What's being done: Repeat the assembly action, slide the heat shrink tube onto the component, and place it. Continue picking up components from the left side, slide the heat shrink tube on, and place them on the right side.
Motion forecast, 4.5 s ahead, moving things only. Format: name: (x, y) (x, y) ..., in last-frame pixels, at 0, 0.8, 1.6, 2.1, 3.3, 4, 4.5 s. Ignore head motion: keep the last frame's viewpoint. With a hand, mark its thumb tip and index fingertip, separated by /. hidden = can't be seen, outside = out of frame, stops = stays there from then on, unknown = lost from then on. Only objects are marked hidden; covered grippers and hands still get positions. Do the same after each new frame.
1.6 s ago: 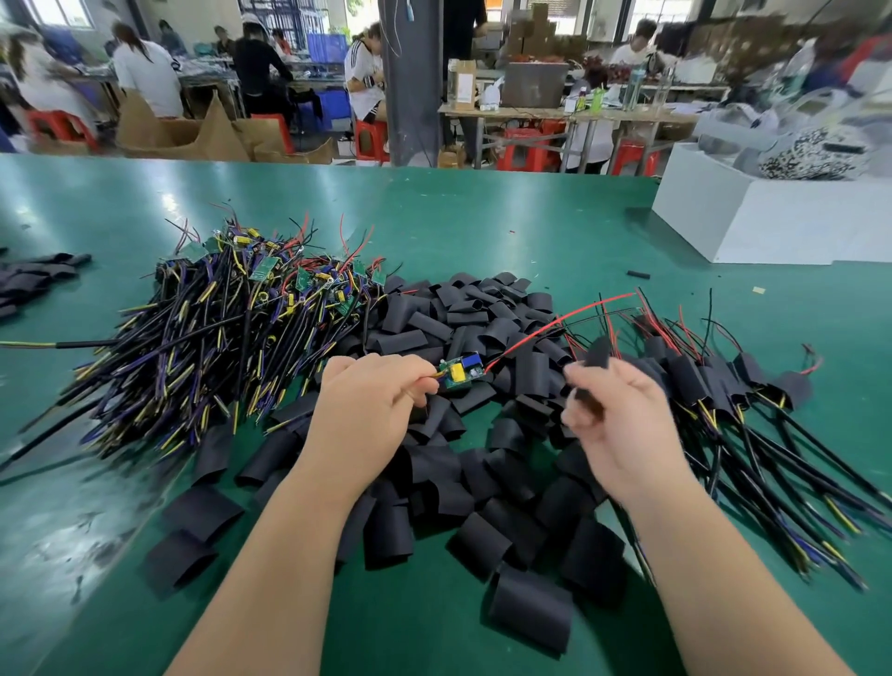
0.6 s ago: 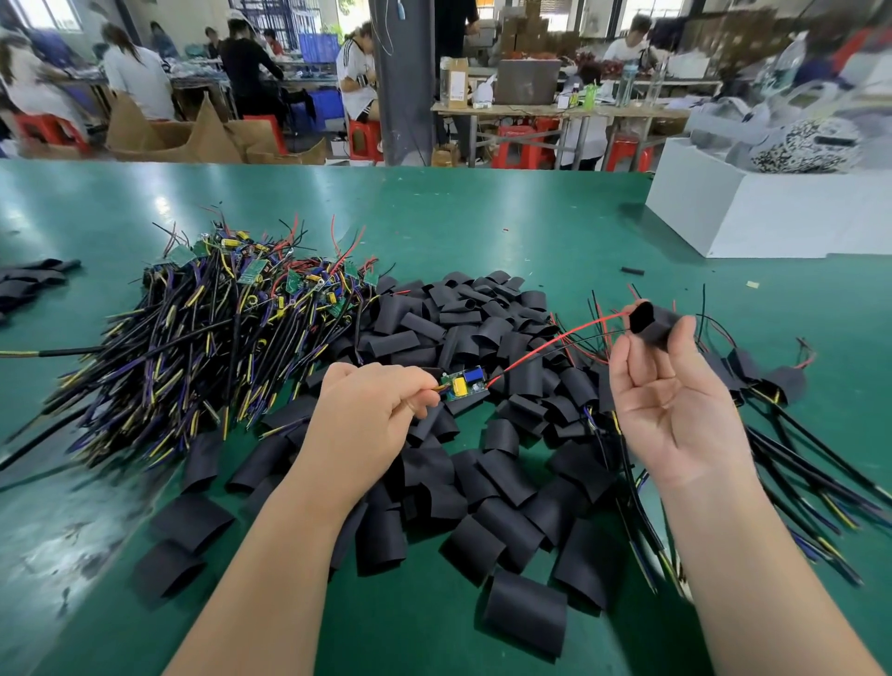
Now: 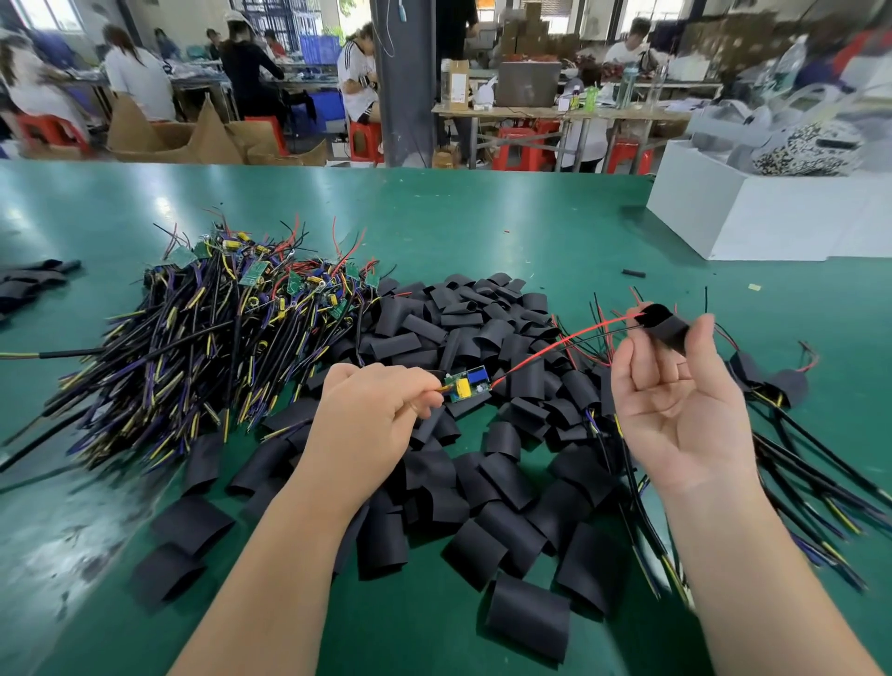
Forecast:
small circuit board with wires: (468, 383) (494, 382) (494, 390) (495, 391) (500, 397) (505, 408) (504, 395)
black heat shrink tube: (665, 328) (548, 363) (515, 382) (514, 382) (518, 395) (522, 406) (517, 394)
left hand: (422, 390)/(435, 401) (457, 389)/(466, 411) (454, 395)/(465, 410) (448, 388)/(451, 408) (455, 399)/(471, 418) (463, 409)/(475, 427) (474, 398)/(482, 391)
right hand: (698, 319)/(670, 320) (554, 373)/(564, 359) (518, 391)/(525, 378) (514, 388)/(522, 382) (496, 426)/(508, 360) (509, 402)/(503, 390) (510, 409)/(507, 372)

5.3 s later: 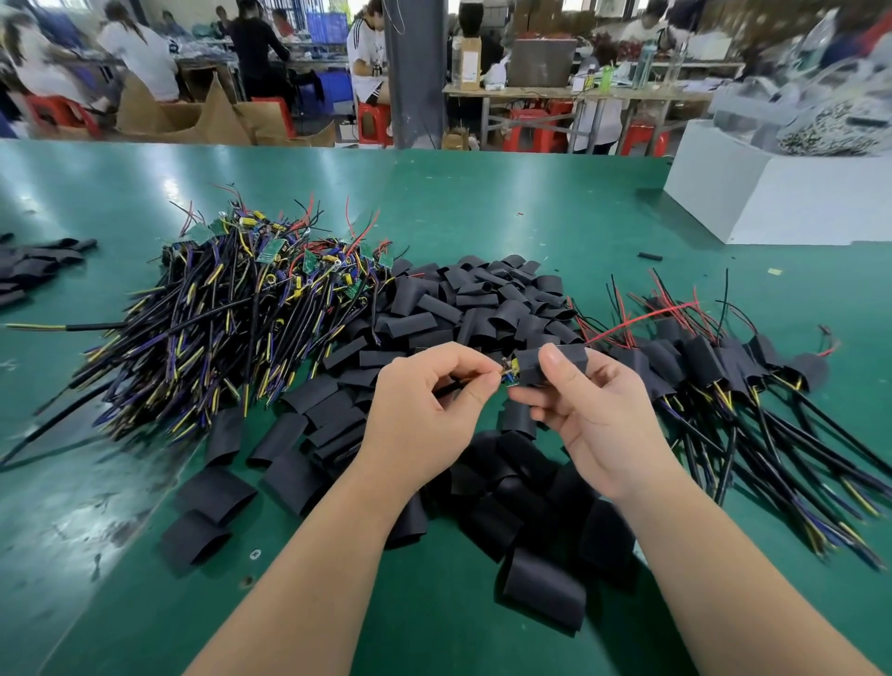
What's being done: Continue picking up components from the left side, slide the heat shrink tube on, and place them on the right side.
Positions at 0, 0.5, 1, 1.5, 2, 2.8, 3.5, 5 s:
small circuit board with wires: (530, 367) (529, 376) (743, 301) (678, 341) (674, 335) (674, 335) (674, 335) hidden
black heat shrink tube: (549, 364) (531, 376) (746, 300) (678, 341) (674, 335) (674, 335) (674, 335) hidden
small circuit board with wires: hidden hidden hidden hidden hidden (530, 353) (469, 346) (443, 327)
black heat shrink tube: hidden hidden hidden hidden hidden hidden (547, 389) (637, 312)
left hand: (493, 371)/(506, 372) (491, 383)/(484, 377) (329, 361)/(332, 338) (328, 343)/(317, 333) (266, 329)/(262, 315) (423, 359)/(461, 351) (414, 363)/(437, 365) (409, 339)/(430, 346)
right hand: (547, 359)/(530, 358) (511, 378)/(509, 356) (717, 314)/(721, 326) (660, 352)/(697, 308) (612, 357)/(610, 333) (543, 360)/(544, 322) (540, 396)/(550, 402) (662, 316)/(638, 314)

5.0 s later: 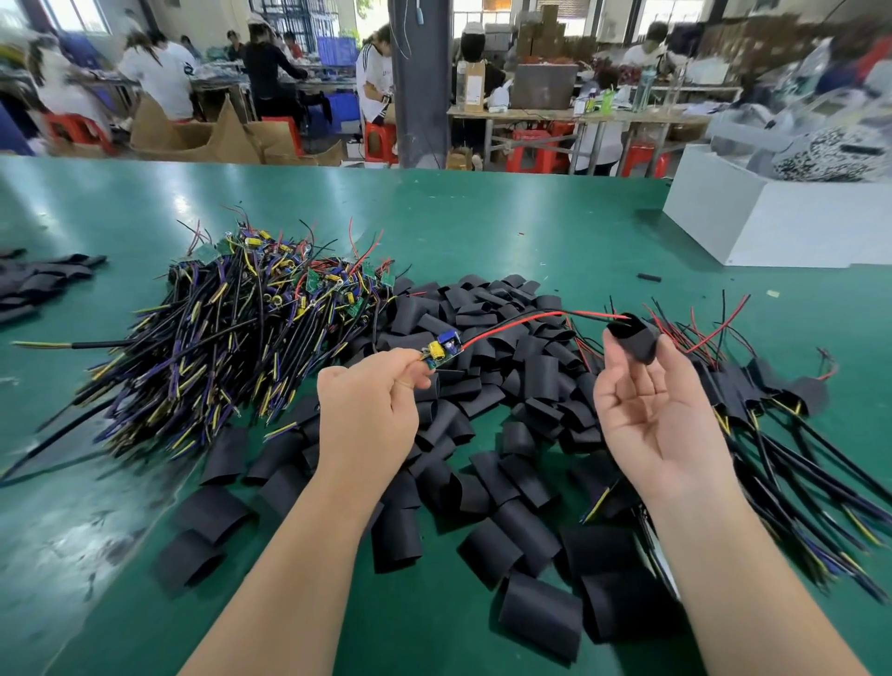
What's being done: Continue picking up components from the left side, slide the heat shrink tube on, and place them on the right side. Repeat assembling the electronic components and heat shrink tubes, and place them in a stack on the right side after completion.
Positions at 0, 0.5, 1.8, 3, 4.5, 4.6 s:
small circuit board with wires: (442, 348) (465, 365) (503, 394) (708, 359) (705, 368) (705, 368)
black heat shrink tube: (633, 336) (584, 338) (506, 395) (708, 358) (705, 366) (705, 366)
small circuit board with wires: hidden hidden hidden hidden (470, 294) (516, 338)
left hand: (408, 360)/(429, 367) (430, 372)/(446, 388) (448, 401)/(462, 418) (279, 372)/(284, 357) (369, 344)/(388, 324) (396, 356)/(421, 338)
right hand: (658, 341)/(635, 338) (610, 349)/(607, 321) (503, 408)/(508, 379) (708, 362)/(706, 342) (567, 396)/(551, 379) (521, 413)/(510, 379)

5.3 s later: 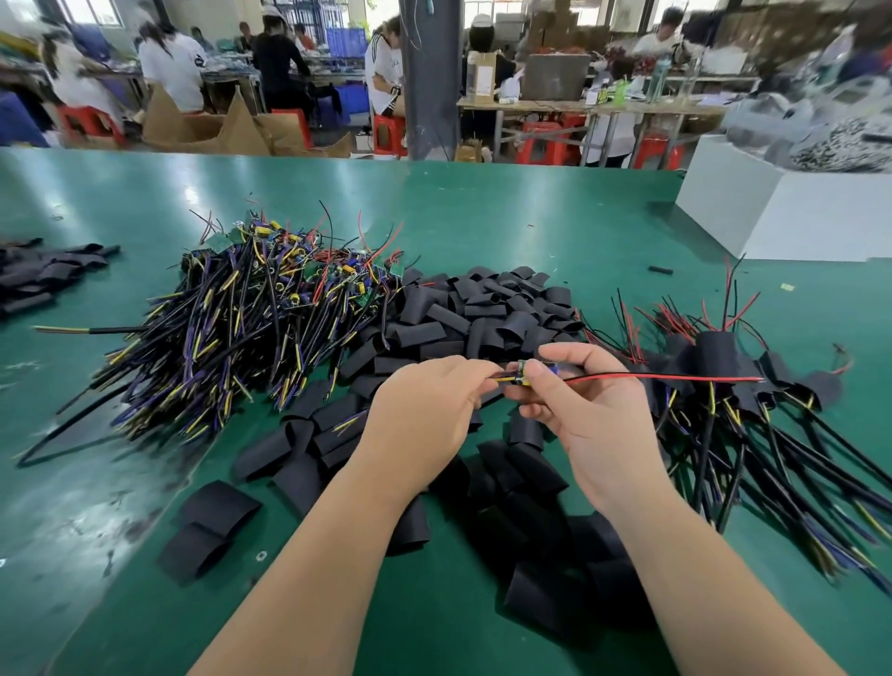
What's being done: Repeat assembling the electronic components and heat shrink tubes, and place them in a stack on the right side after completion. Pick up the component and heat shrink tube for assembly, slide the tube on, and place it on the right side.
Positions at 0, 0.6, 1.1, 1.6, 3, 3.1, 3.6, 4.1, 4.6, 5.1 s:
small circuit board with wires: (535, 372) (466, 342) (448, 325) (446, 328) (445, 319) (468, 331) (509, 356) (507, 349) (519, 356) (534, 367)
black heat shrink tube: hidden hidden hidden hidden (641, 322) (618, 328) (565, 349) (563, 351) (556, 357) (548, 366)
left hand: (475, 376)/(494, 371) (430, 349)/(436, 348) (405, 335)/(421, 340) (401, 334)/(414, 339) (402, 326)/(419, 338) (422, 338)/(438, 348) (464, 360)/(479, 377) (465, 353)/(478, 376) (472, 364)/(484, 383) (484, 376)/(497, 378)
right hand: (527, 366)/(538, 351) (463, 512)/(445, 456) (480, 424)/(480, 374) (414, 395)/(409, 373) (660, 327)/(643, 331) (631, 335)/(613, 316) (568, 368)/(570, 324) (561, 383)/(567, 329) (548, 382)/(551, 335) (560, 361)/(543, 361)

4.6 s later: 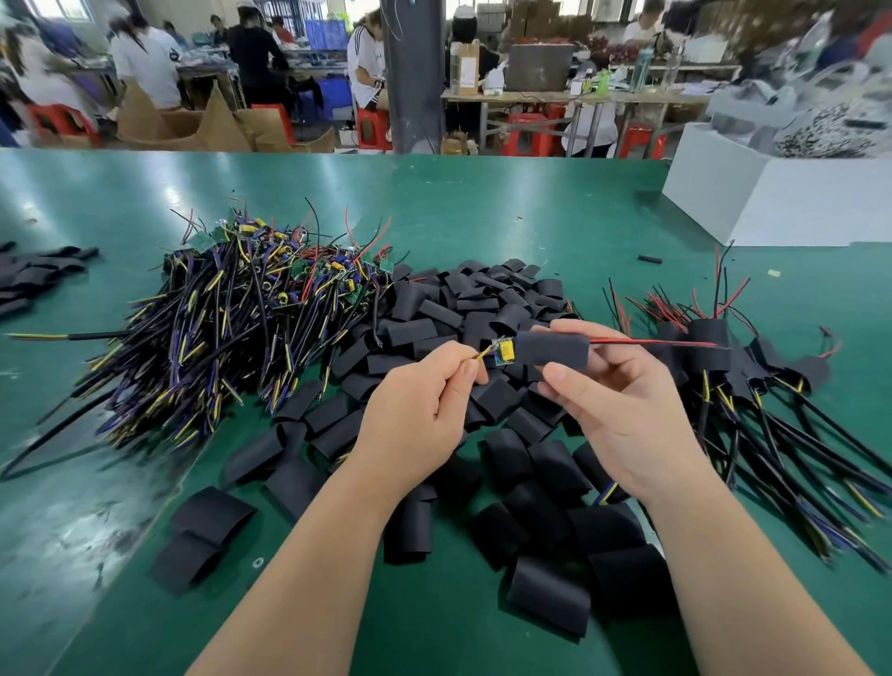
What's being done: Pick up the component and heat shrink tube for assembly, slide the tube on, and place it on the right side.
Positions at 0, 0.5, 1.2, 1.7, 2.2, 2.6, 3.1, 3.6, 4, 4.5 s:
small circuit board with wires: (514, 350) (529, 360) (520, 371) (582, 330) (706, 349) hidden hidden hidden hidden hidden
black heat shrink tube: (552, 350) (544, 359) (523, 371) (586, 329) (706, 347) hidden hidden hidden hidden hidden
bunch of sleeved wired components: (730, 394) (730, 394) (730, 394) (730, 394) (730, 394) (731, 394) (749, 379) (763, 380) (741, 378) (741, 378)
heap of black heat shrink tubes: (470, 397) (470, 397) (470, 397) (470, 397) (470, 397) (470, 397) (470, 397) (470, 397) (455, 399) (431, 394)
left hand: (467, 359)/(480, 378) (479, 371)/(492, 373) (471, 372)/(477, 374) (475, 358)/(478, 357) (320, 378)/(290, 348) (295, 375)/(286, 348) (292, 374)/(285, 345) (301, 373)/(288, 347) (301, 370)/(293, 342) (298, 330)/(286, 324)
right hand: (545, 375)/(546, 328) (557, 353)/(539, 354) (532, 370)/(518, 357) (583, 333)/(575, 334) (683, 359)/(700, 326) (613, 420)/(624, 363) (716, 386)/(711, 356) (711, 390)/(727, 360) (566, 376)/(591, 357) (520, 342)/(525, 328)

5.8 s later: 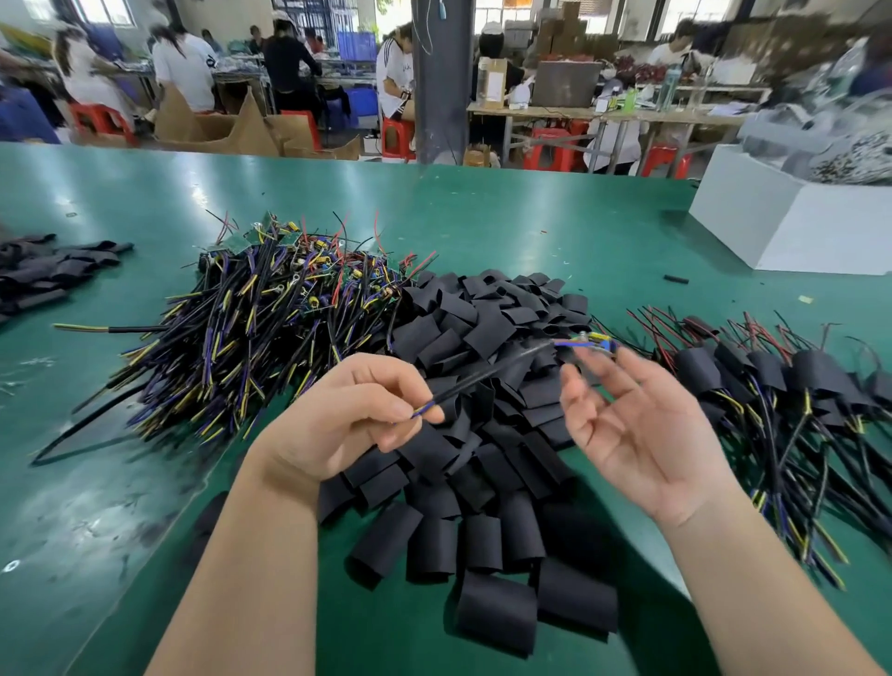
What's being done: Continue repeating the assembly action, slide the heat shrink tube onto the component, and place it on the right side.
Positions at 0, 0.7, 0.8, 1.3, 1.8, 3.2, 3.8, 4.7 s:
small circuit board with wires: (596, 343) (527, 396) (520, 396) (512, 386) (491, 375) (494, 355) (524, 374) (536, 386)
black heat shrink tube: hidden hidden hidden hidden (550, 464) (689, 359) (578, 367) (564, 385)
left hand: (408, 418)/(434, 420) (462, 348)/(483, 374) (491, 381)/(502, 393) (493, 399)/(497, 391) (456, 369)/(465, 369) (453, 355)/(460, 349) (486, 370)/(494, 365) (491, 376)/(502, 377)
right hand: (611, 352)/(570, 353) (527, 387)/(513, 370) (520, 390)/(513, 374) (541, 398)/(542, 366) (518, 480)/(546, 452) (714, 335)/(650, 340) (577, 376)/(567, 346) (552, 383)/(538, 374)

